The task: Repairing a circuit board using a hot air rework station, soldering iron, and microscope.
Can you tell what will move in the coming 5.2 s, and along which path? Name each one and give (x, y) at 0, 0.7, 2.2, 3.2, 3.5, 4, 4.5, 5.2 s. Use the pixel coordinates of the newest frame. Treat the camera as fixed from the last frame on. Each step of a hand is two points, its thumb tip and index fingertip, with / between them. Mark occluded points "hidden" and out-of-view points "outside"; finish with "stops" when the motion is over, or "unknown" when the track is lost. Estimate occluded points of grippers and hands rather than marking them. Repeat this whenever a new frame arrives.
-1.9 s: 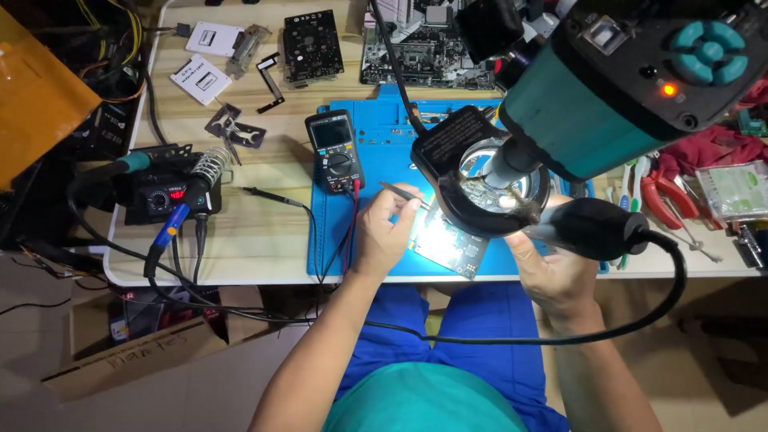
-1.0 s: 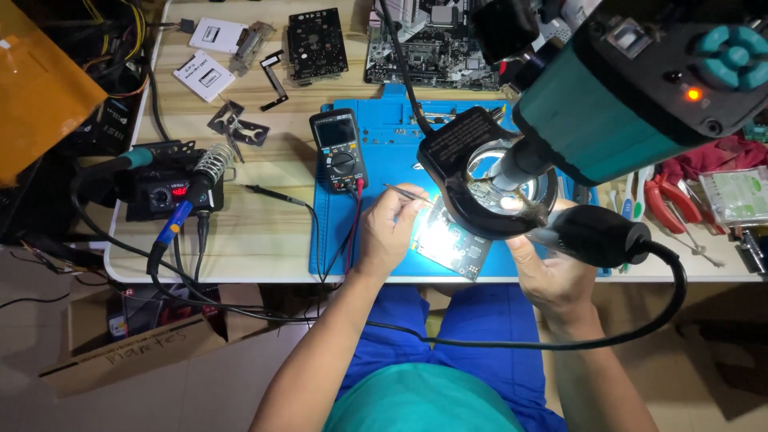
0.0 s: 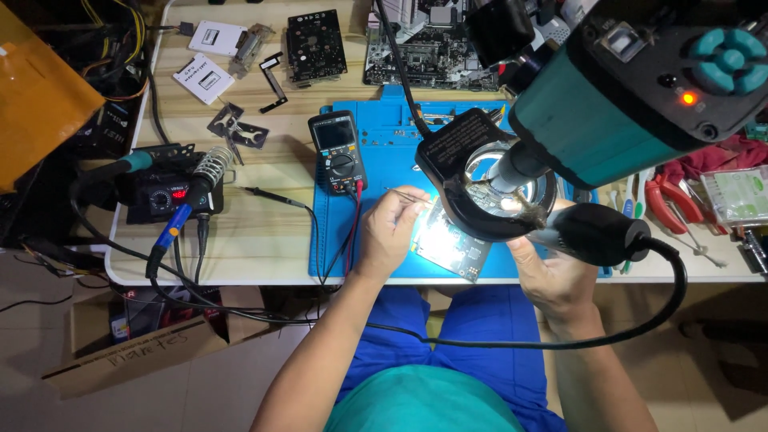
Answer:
left hand: (422, 201)/(423, 197) (421, 211)/(426, 209) (425, 214)/(426, 214) (423, 215)/(425, 213) (423, 215)/(426, 212) (431, 210)/(426, 211) (427, 209)/(428, 201) (425, 209)/(425, 207)
right hand: (512, 223)/(517, 218) (518, 239)/(528, 232) (518, 240)/(527, 239) (519, 240)/(527, 239) (521, 239)/(525, 233) (524, 227)/(533, 222) (524, 225)/(530, 224) (520, 229)/(523, 229)

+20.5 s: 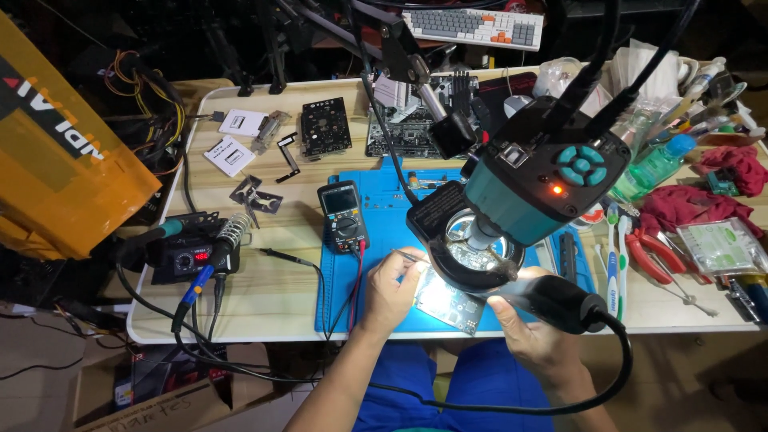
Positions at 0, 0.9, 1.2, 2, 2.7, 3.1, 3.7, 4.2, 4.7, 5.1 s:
black hot air gun: (552, 302) (549, 296) (549, 296) (486, 373) outside outside (275, 431) (364, 300) (375, 286) (383, 285)
metal tweezers: (410, 257) (410, 256) (396, 241) (404, 249) stops
blue-handled soldering iron: (202, 278) (202, 278) (202, 278) (202, 278) (202, 278) (199, 269) (528, 333) (533, 308) stops
left hand: (416, 266)/(422, 259) (416, 266)/(423, 260) (408, 257)/(409, 245) (449, 348)/(447, 312) outside unknown
right hand: (497, 299)/(514, 281) (494, 295)/(508, 287) (495, 295)/(508, 281) (459, 350)/(464, 317) (304, 357)/(307, 346) (209, 269)/(196, 251) (492, 327)/(496, 312) (505, 295)/(498, 287) (505, 299)/(496, 294) (505, 301)/(495, 295)

